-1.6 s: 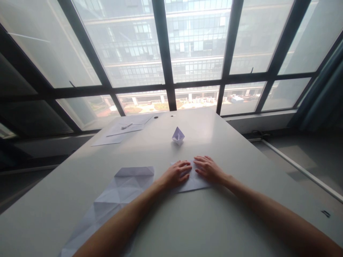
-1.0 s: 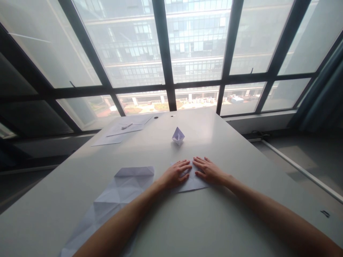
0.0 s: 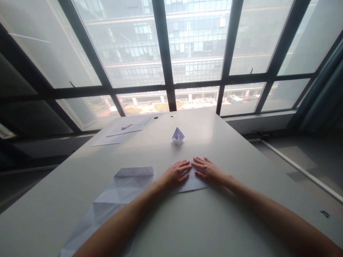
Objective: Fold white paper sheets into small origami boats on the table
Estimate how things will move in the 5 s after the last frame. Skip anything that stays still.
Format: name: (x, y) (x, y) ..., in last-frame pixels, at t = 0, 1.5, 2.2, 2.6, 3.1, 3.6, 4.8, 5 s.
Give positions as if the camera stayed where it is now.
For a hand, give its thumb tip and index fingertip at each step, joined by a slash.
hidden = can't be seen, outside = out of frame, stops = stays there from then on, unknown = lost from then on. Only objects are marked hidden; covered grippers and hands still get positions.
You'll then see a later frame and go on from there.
right hand: (195, 173)/(190, 163) (195, 172)/(194, 159) (198, 168)/(197, 157) (201, 164)/(199, 156) stops

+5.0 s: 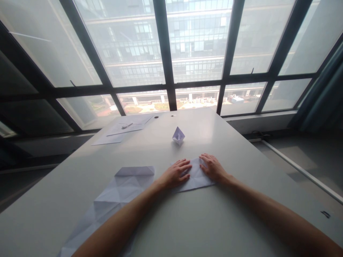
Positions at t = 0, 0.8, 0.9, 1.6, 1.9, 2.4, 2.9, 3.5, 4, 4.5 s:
left hand: (189, 176)/(193, 167) (189, 176)/(193, 167) (189, 176)/(193, 167) (189, 176)/(191, 160) (190, 175)/(194, 167) stops
right hand: (201, 165)/(199, 158) (202, 164)/(198, 157) (203, 163)/(198, 156) (198, 169)/(192, 164) (197, 171)/(194, 172) (197, 172)/(193, 171) (197, 172)/(192, 169) (198, 172)/(190, 167) (196, 173)/(192, 164) (198, 170)/(192, 166)

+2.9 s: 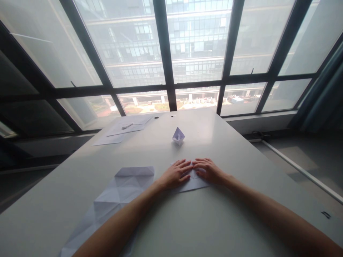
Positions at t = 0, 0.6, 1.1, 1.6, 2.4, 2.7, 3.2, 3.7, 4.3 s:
right hand: (197, 173)/(192, 169) (198, 173)/(190, 168) (197, 173)/(192, 164) (198, 170)/(192, 166) (203, 169)/(198, 165) (202, 170)/(195, 167) (202, 170)/(195, 167) (203, 168)/(198, 161) (199, 176)/(193, 173)

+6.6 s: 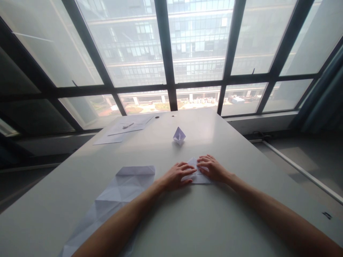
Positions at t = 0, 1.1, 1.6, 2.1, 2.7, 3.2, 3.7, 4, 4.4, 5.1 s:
left hand: (192, 181)/(198, 172) (191, 179)/(197, 169) (193, 180)/(197, 168) (192, 181)/(198, 169) (192, 181)/(198, 169) (192, 180)/(198, 169) (193, 181)/(198, 170) (193, 182)/(196, 166) (193, 184)/(196, 166) unknown
right hand: (200, 169)/(197, 169) (199, 171)/(193, 164) stops

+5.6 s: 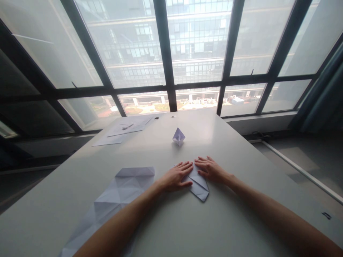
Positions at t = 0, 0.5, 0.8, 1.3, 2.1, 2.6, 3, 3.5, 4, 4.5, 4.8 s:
white paper sheet folded in half: (196, 180) (196, 180) (196, 178) (195, 174) (194, 170) (193, 170) (193, 170) (194, 171) (193, 170) (193, 167) (192, 167)
left hand: (193, 185)/(196, 166) (192, 182)/(194, 170) (192, 180)/(195, 170) (192, 181)/(195, 168) (190, 176)/(192, 170) (184, 166)/(188, 163) (185, 169)/(189, 170) (188, 172)/(191, 174) (184, 168)/(187, 168) (188, 175)/(188, 167) (188, 175)/(188, 166)

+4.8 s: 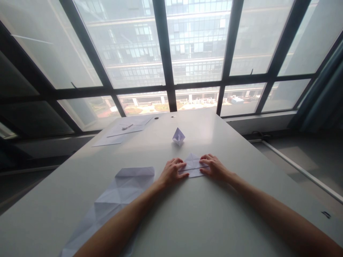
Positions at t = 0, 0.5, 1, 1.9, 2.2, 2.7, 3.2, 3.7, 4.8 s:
white paper sheet folded in half: (192, 167) (192, 166) (192, 165) (193, 163) (192, 165) (193, 165) (193, 165) (193, 166) (194, 160)
left hand: (188, 175)/(188, 166) (188, 174)/(189, 166) (187, 173)/(188, 166) (187, 172)/(188, 169) (185, 168)/(188, 169) (186, 171)/(187, 167) (186, 170)/(187, 170) (186, 170)/(187, 169) (183, 166)/(181, 161)
right hand: (201, 170)/(199, 165) (200, 171)/(199, 165) (200, 170)/(199, 166) (203, 167)/(199, 168) (201, 166)/(200, 168) (203, 164)/(200, 161) (201, 167)/(204, 162) (201, 167)/(206, 164) (203, 159)/(205, 161)

